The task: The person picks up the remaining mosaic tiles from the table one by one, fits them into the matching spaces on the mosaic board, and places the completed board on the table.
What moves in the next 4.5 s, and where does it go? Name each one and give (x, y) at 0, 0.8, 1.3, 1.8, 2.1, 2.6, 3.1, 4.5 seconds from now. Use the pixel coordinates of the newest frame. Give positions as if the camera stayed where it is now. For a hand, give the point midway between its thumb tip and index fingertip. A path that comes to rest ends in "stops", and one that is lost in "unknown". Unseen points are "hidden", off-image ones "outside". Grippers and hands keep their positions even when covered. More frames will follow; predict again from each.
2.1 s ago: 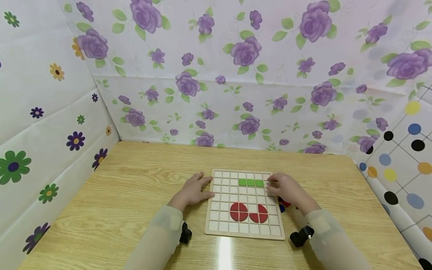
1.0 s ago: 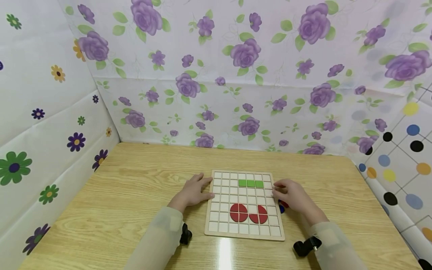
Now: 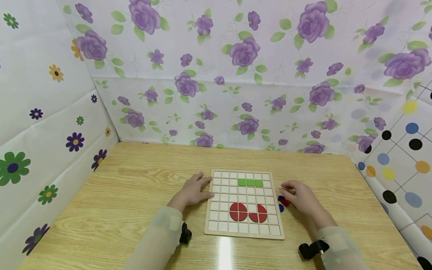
right hand: (276, 187) (281, 188) (281, 191) (277, 194) (275, 195) (275, 196) (275, 197) (271, 188)

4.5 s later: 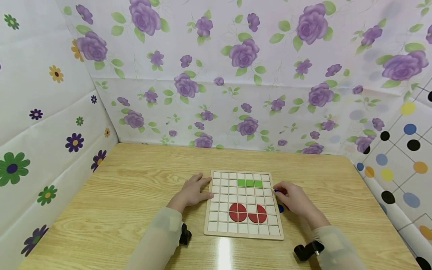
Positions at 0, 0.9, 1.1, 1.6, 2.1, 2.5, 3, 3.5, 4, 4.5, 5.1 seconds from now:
blue semicircle tile: (277, 191) (269, 189) (267, 188) (264, 188) (260, 188) (256, 188) (251, 188) (247, 189) (244, 190) stops
right hand: (270, 189) (262, 187) (261, 186) (257, 187) (253, 187) (250, 187) (246, 185) (242, 186) (239, 185) (238, 186) (241, 189)

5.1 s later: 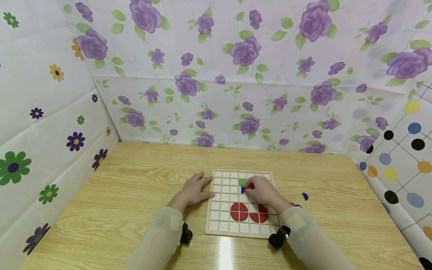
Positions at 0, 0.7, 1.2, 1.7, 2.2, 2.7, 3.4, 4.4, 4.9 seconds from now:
right hand: (242, 189) (240, 188) (245, 187) (250, 187) (254, 189) (262, 190) (275, 190) (294, 189) (303, 192)

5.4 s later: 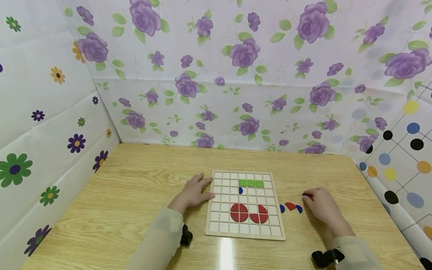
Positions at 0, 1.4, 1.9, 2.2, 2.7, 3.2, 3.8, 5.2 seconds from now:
blue semicircle tile: (304, 195) hidden hidden hidden hidden hidden (269, 190) (260, 192)
right hand: (298, 193) (293, 195) (287, 192) (283, 191) (275, 190) (269, 188) (263, 187) (257, 188)

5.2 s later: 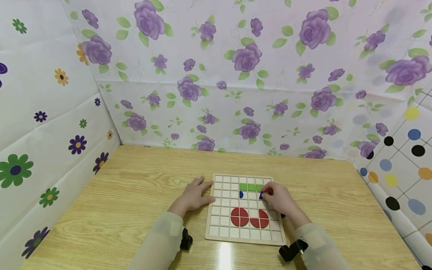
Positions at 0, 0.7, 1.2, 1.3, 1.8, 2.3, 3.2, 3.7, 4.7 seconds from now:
right hand: (258, 192) (255, 192) (254, 192) (255, 192) (254, 193) (256, 192) (263, 191) (269, 190) (277, 195)

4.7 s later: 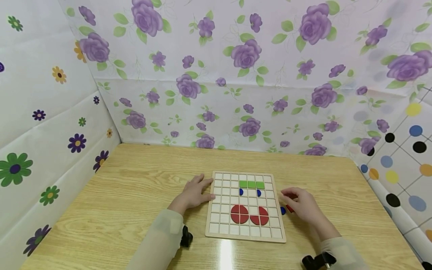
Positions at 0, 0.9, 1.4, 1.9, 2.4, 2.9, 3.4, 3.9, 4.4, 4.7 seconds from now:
blue semicircle tile: (283, 211) (283, 211) (283, 212) (283, 211) (284, 210) (282, 206) (280, 201) (275, 199) (270, 197) (266, 196)
right hand: (277, 192) (277, 203) (278, 206) (278, 209) (278, 208) (276, 204) (273, 200) (268, 197) (263, 196) (260, 196)

